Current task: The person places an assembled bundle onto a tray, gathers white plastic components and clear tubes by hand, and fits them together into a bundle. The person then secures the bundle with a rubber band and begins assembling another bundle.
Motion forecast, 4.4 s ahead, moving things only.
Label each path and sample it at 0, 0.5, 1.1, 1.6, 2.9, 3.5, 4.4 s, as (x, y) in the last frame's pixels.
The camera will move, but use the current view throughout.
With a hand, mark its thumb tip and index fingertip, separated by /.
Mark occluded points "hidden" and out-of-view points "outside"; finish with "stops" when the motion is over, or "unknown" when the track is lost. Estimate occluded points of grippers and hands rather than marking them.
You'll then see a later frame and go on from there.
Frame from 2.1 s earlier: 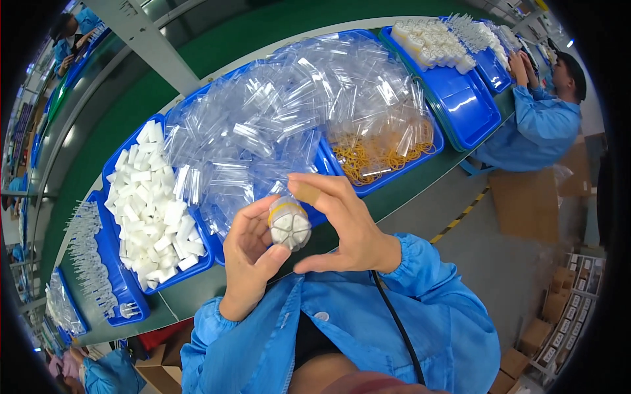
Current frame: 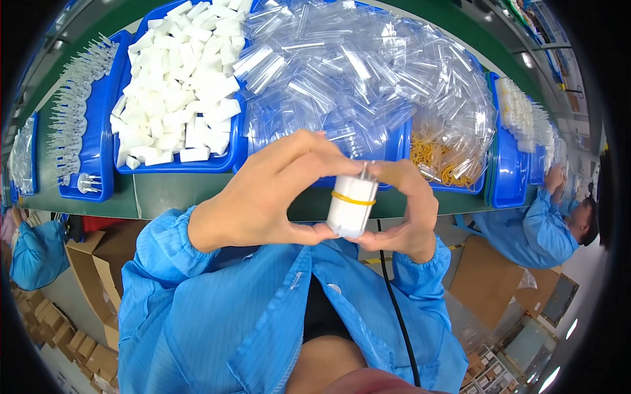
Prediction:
white bundle with yellow rubber band: (352, 202) (345, 196) (341, 176) (343, 173) (356, 172) (352, 185) (350, 186)
left hand: (325, 226)/(357, 169) (326, 217)/(348, 158) (322, 204)/(345, 141) (323, 204)/(341, 135) (339, 209)/(363, 131) (332, 209)/(369, 150) (325, 209)/(349, 147)
right hand: (347, 224)/(370, 171) (347, 218)/(363, 163) (372, 209)/(400, 137) (347, 225)/(379, 157) (355, 207)/(380, 142) (354, 213)/(378, 153) (351, 210)/(372, 158)

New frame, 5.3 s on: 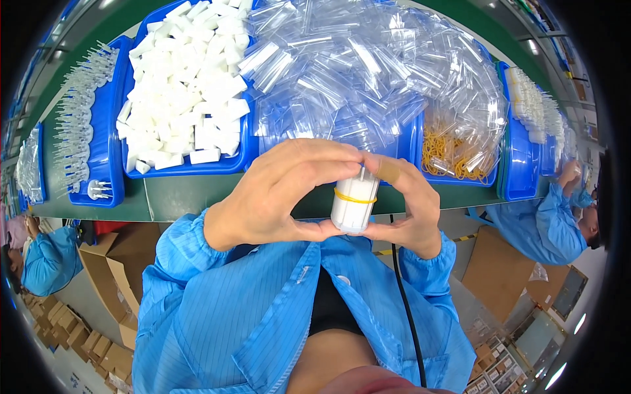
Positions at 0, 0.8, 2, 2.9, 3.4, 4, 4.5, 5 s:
white bundle with yellow rubber band: (354, 200) (364, 179) (383, 182) (397, 187) (393, 162) (382, 180) (437, 170) (530, 130)
left hand: (338, 220)/(358, 166) (348, 207)/(358, 149) (351, 204)/(361, 174) (372, 216)/(385, 169) (382, 201)/(386, 168) (352, 202)/(374, 140) (358, 206)/(390, 161) (329, 163)/(334, 136)
right hand: (351, 219)/(369, 158) (372, 207)/(388, 140) (416, 179)/(389, 133) (416, 188)/(419, 154) (392, 199)/(427, 122) (383, 201)/(407, 156) (434, 187)/(453, 138) (526, 126)/(541, 130)

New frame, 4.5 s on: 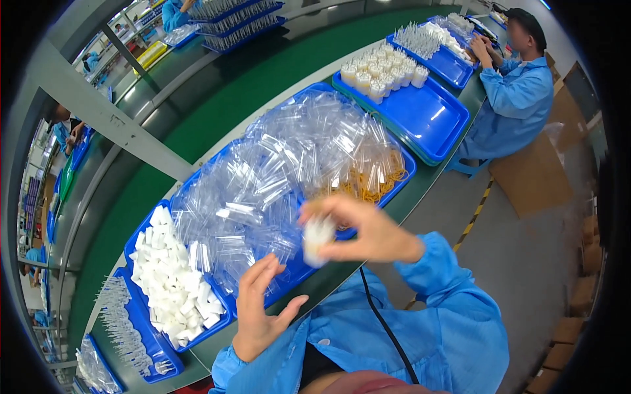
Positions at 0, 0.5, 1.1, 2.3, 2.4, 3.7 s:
white bundle with yellow rubber band: (318, 239) (412, 77) hidden hidden hidden hidden
clear plastic pronged holder: (163, 366) (163, 366) (165, 362) (154, 355) (155, 352) (216, 327)
left hand: (304, 297)/(280, 266) (260, 290)/(244, 278) (170, 368)/(160, 355) (169, 359)/(159, 357) (172, 357)/(160, 356) (241, 333)/(225, 340)
right hand: (328, 250)/(310, 208) (406, 81)/(417, 65) (426, 70)/(437, 59) (211, 296)/(202, 299) (212, 299)/(202, 301) (207, 321)/(193, 319)

